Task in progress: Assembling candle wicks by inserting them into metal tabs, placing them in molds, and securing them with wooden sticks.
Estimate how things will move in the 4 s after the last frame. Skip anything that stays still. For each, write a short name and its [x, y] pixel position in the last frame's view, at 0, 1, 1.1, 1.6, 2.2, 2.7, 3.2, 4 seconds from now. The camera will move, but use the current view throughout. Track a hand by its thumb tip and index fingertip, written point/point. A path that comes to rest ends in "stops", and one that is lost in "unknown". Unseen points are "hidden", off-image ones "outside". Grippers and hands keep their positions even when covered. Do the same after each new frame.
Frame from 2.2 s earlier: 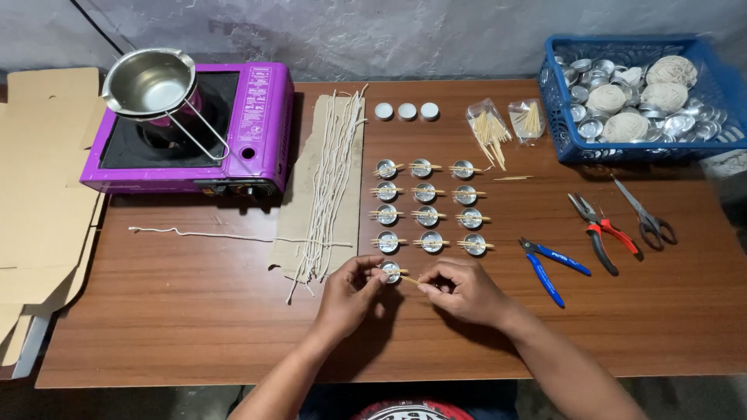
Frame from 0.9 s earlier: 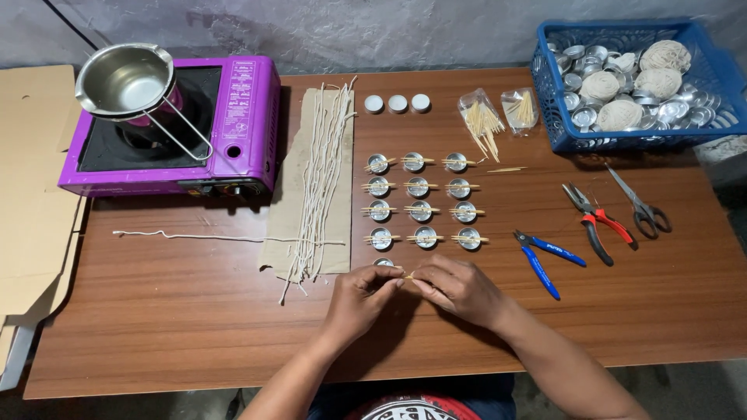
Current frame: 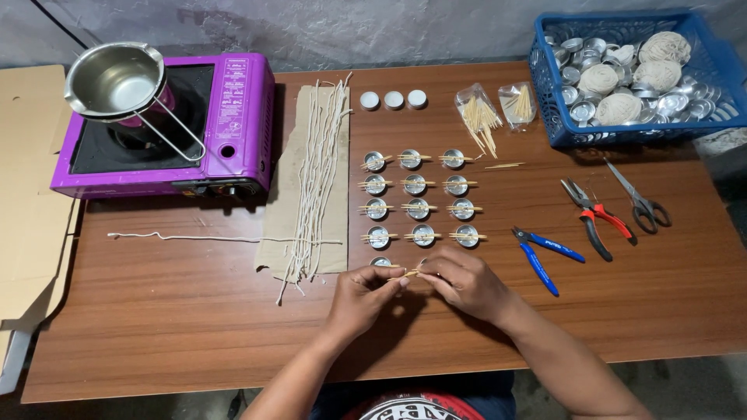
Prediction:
toothpick pair with short wick: [411, 273] [408, 273] [409, 274] [411, 266] [409, 260] [406, 258] [397, 245] [380, 228]
left hand: [404, 282]/[401, 269] [405, 279]/[402, 267] [404, 279]/[401, 267] [399, 271]/[401, 261] [394, 268]/[401, 256] [392, 263]/[398, 258] [381, 252]/[388, 247] [363, 244]/[363, 228]
right hand: [420, 273]/[418, 271] [419, 275]/[420, 276] [417, 276]/[418, 277] [424, 266]/[425, 266] [423, 259]/[422, 254] [422, 261]/[425, 259] [542, 146]/[546, 146] [584, 91]/[580, 100]

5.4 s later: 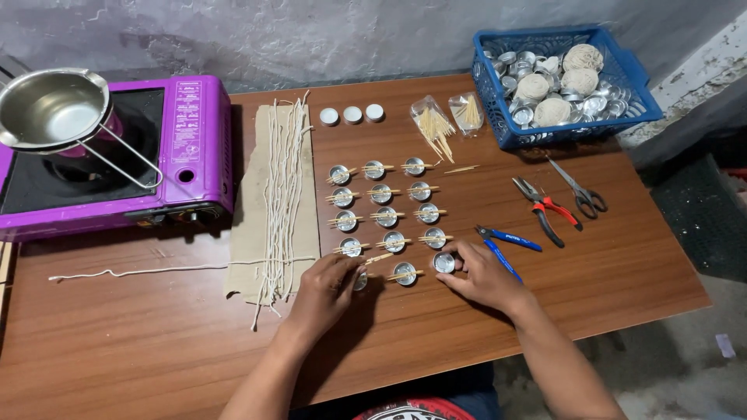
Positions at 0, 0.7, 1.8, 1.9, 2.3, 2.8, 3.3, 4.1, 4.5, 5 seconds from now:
gray-handled scissors: [578, 191] [578, 191] [578, 191] [578, 191] [578, 191] [578, 191] [578, 191] [583, 191] [606, 191] [520, 223]
long white wick string: [184, 268] [184, 268] [184, 268] [184, 268] [184, 268] [184, 268] [184, 268] [184, 265] [194, 272] [190, 289]
toothpick pair with short wick: [377, 259] [403, 275] [443, 263] stops
left hand: [361, 268]/[365, 261] [383, 283]/[388, 277] [309, 245]/[307, 238] [302, 243]/[300, 235] [253, 243]/[251, 238] [246, 258]/[249, 251] [297, 266]/[299, 259] [293, 269]/[296, 268] [288, 289]/[301, 284] [300, 291]/[297, 288]
right hand: [440, 276]/[444, 251] [428, 272]/[425, 267] [459, 263]/[453, 257] [459, 262]/[453, 256] [461, 264]/[455, 256] [480, 253]/[478, 247] [554, 242]/[550, 233] [589, 205]/[596, 187] [604, 215]/[615, 210] [510, 257]/[511, 231]

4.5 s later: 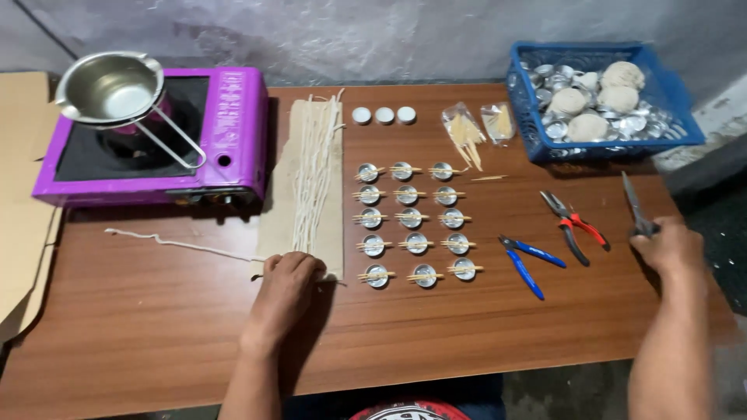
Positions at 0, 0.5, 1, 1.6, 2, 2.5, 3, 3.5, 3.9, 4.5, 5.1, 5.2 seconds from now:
gray-handled scissors: [637, 213] [546, 237] [373, 339] [361, 335] [356, 331] [354, 333] [356, 332] [357, 332] [444, 301] [593, 231] [599, 221] [596, 215]
long white wick string: [222, 253] [214, 271] [217, 296] [218, 315] [221, 314] [223, 315] [227, 315] [224, 314] [206, 299] [215, 293] stops
left hand: [308, 280]/[321, 276] [320, 283]/[317, 279] [327, 292]/[325, 287] [332, 293]/[330, 290] [335, 294]/[332, 294] [336, 298]/[335, 296] [339, 298]/[338, 296] [337, 295]/[337, 293] [320, 281]/[325, 273] [354, 245]/[345, 249] [333, 301]/[324, 310] [338, 309]/[325, 315]
right hand: [633, 238]/[646, 234] [532, 271]/[535, 245] [375, 364]/[371, 347] [358, 350]/[358, 343] [351, 345]/[351, 340] [349, 347]/[349, 346] [348, 347]/[350, 348] [350, 347]/[352, 344] [445, 316]/[441, 286] [599, 256]/[603, 240] [618, 233]/[605, 223] [604, 220]/[598, 217]

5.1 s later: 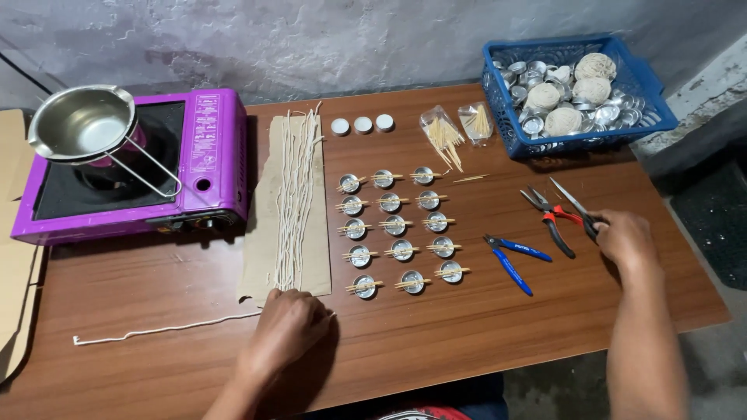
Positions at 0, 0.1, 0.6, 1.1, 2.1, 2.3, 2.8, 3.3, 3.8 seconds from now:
pair of wooden toothpicks: hidden hidden hidden hidden [426, 194] [391, 259] [392, 280] [382, 267] [363, 263]
left hand: [326, 317]/[317, 327] [331, 324]/[319, 332] [337, 320]/[328, 324] [331, 312]/[332, 303] [357, 279]/[352, 268] [389, 270]/[383, 251] [391, 274]/[386, 265] [375, 262]/[370, 251] [353, 255]/[350, 247]
right hand: [603, 223]/[590, 214] [588, 212]/[582, 209] [449, 153]/[471, 161] [460, 156]/[460, 162] [436, 206]/[431, 202] [405, 271]/[399, 263] [398, 282]/[393, 278] [446, 206]/[445, 204] [465, 172]/[465, 176]

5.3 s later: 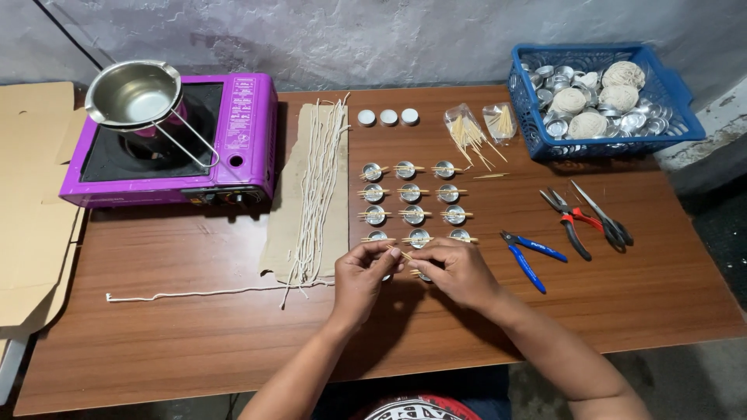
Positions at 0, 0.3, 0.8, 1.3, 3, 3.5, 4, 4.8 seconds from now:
pair of wooden toothpicks: [406, 257] [408, 266] [408, 278] [395, 268] [404, 255] stops
left hand: [397, 250]/[395, 242] [401, 266]/[397, 257] [407, 283]/[406, 273] [373, 275]/[387, 269] [397, 262]/[402, 248] [396, 260]/[399, 254] [395, 262]/[401, 245] [397, 260]/[403, 247]
right hand: [413, 263]/[408, 258] [417, 272]/[412, 267] [423, 277]/[422, 279] [545, 244]/[522, 228] outside/[728, 135] unknown

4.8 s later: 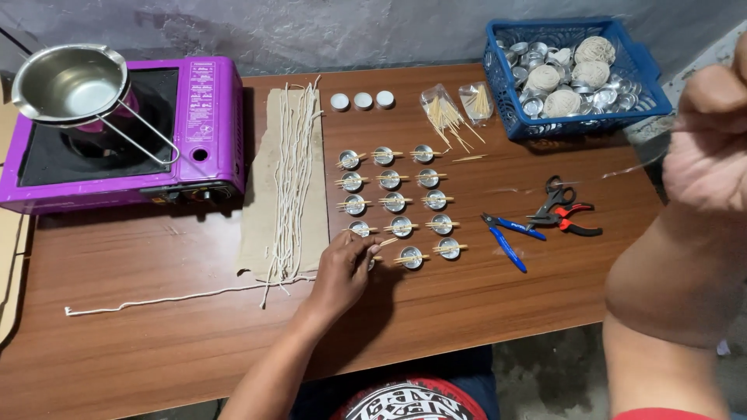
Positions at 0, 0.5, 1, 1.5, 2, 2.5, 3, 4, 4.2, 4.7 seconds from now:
pair of wooden toothpicks: [386, 243] [389, 243] [408, 260] [408, 268] [411, 273] [414, 296] [410, 275] [405, 285] [401, 281] [408, 275]
left hand: [377, 250]/[382, 237] [379, 249]/[385, 241] [397, 265]/[400, 260] [399, 269]/[403, 266] [404, 273]/[406, 270] [403, 300]/[400, 299] [402, 274]/[405, 277] [400, 293]/[398, 292] [397, 283]/[399, 286] [401, 274]/[401, 279]

